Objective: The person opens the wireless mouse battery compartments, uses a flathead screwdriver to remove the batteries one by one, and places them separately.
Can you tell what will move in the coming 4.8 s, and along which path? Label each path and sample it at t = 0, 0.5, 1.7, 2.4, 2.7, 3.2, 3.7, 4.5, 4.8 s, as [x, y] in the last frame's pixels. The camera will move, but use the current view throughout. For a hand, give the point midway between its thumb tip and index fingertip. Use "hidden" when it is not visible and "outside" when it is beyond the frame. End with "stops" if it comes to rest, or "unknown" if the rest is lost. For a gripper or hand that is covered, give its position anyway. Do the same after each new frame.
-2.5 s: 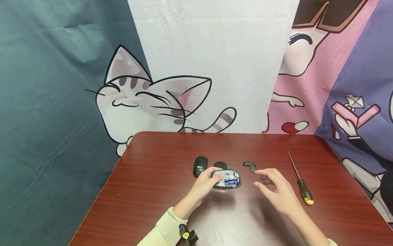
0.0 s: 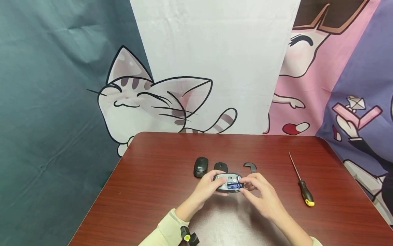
black wireless mouse: [229, 182] [229, 183] [232, 181] [233, 181] [237, 181] [243, 182] [251, 184] [256, 185] [258, 183]
blue battery: [235, 186] [236, 187] [243, 183] [254, 177] [260, 174] [266, 169] [267, 166] stops
left hand: [227, 177] [228, 179] [228, 177] [230, 177] [234, 177] [240, 179] [248, 182] [254, 182] [256, 181]
right hand: [240, 188] [240, 189] [250, 186] [262, 179] [266, 176] [272, 171] [274, 168] [273, 165] [273, 164]

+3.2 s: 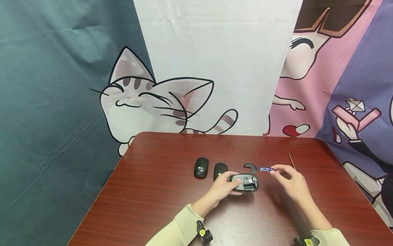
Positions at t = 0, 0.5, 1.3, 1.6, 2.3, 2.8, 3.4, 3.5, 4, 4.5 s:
black wireless mouse: [244, 182] [251, 185] [256, 185] [259, 184] [263, 183] stops
left hand: [241, 179] [248, 182] [254, 182] [257, 181] [259, 180] [260, 180] [257, 178] [257, 178] [253, 181] [244, 177]
right hand: [272, 172] [274, 169] [274, 166] [273, 165] [273, 166] [273, 168] [274, 168] [274, 168] [277, 167] [269, 164]

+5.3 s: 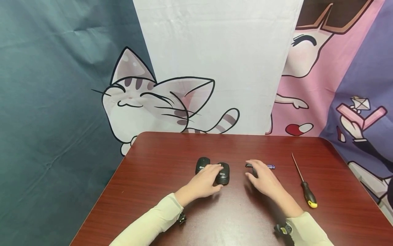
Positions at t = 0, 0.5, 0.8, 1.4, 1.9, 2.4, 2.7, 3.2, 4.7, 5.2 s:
black wireless mouse: [223, 174] [223, 174] [223, 174] [223, 174] [223, 173] [224, 170] [227, 166] [230, 164] [228, 177] [228, 183]
left hand: [222, 177] [220, 177] [220, 176] [220, 176] [221, 175] [221, 170] [223, 166] [229, 165] [228, 167] [228, 169]
right hand: [246, 168] [236, 172] [231, 174] [225, 176] [225, 175] [226, 171] [230, 165] [233, 165] [233, 173] [232, 179]

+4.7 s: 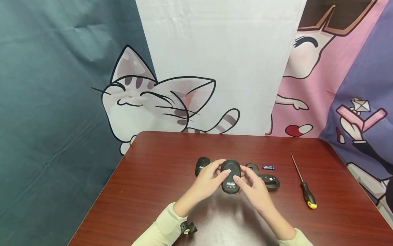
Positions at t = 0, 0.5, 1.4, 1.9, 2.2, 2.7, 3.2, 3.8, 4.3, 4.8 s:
black wireless mouse: [231, 177] [230, 183] [231, 182] [231, 182] [230, 182] [228, 183] [228, 183] [227, 185] [225, 187] [224, 187]
left hand: [229, 168] [229, 169] [230, 172] [229, 173] [228, 174] [227, 175] [227, 176] [225, 177] [224, 179] [222, 180]
right hand: [234, 173] [233, 179] [234, 178] [234, 176] [235, 171] [233, 168] [231, 171] [229, 167] [229, 160] [228, 160]

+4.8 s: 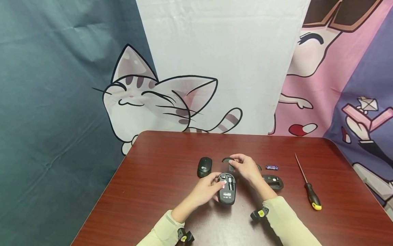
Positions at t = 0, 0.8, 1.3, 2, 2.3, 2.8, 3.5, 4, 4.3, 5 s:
black wireless mouse: [227, 189] [226, 189] [225, 188] [223, 189] [220, 190] [221, 189] [222, 184] stops
right hand: [230, 160] [230, 162] [228, 161] [228, 162] [229, 162] [237, 158] [259, 161] [273, 164] [282, 168] [297, 174]

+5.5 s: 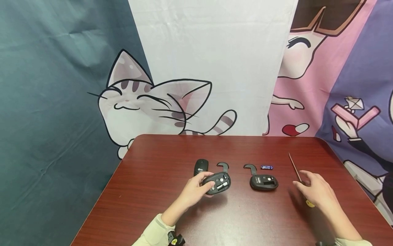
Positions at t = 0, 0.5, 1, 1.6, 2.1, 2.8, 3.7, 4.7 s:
black and yellow screwdriver: [301, 180] [301, 180] [301, 180] [302, 182] [302, 181] [323, 166] [314, 168] [286, 181]
left hand: [214, 180] [214, 180] [214, 180] [215, 181] [215, 181] [214, 176] [216, 174] [221, 176]
right hand: [298, 177] [301, 181] [303, 185] [305, 190] [307, 191] [336, 166] [337, 164] [307, 177]

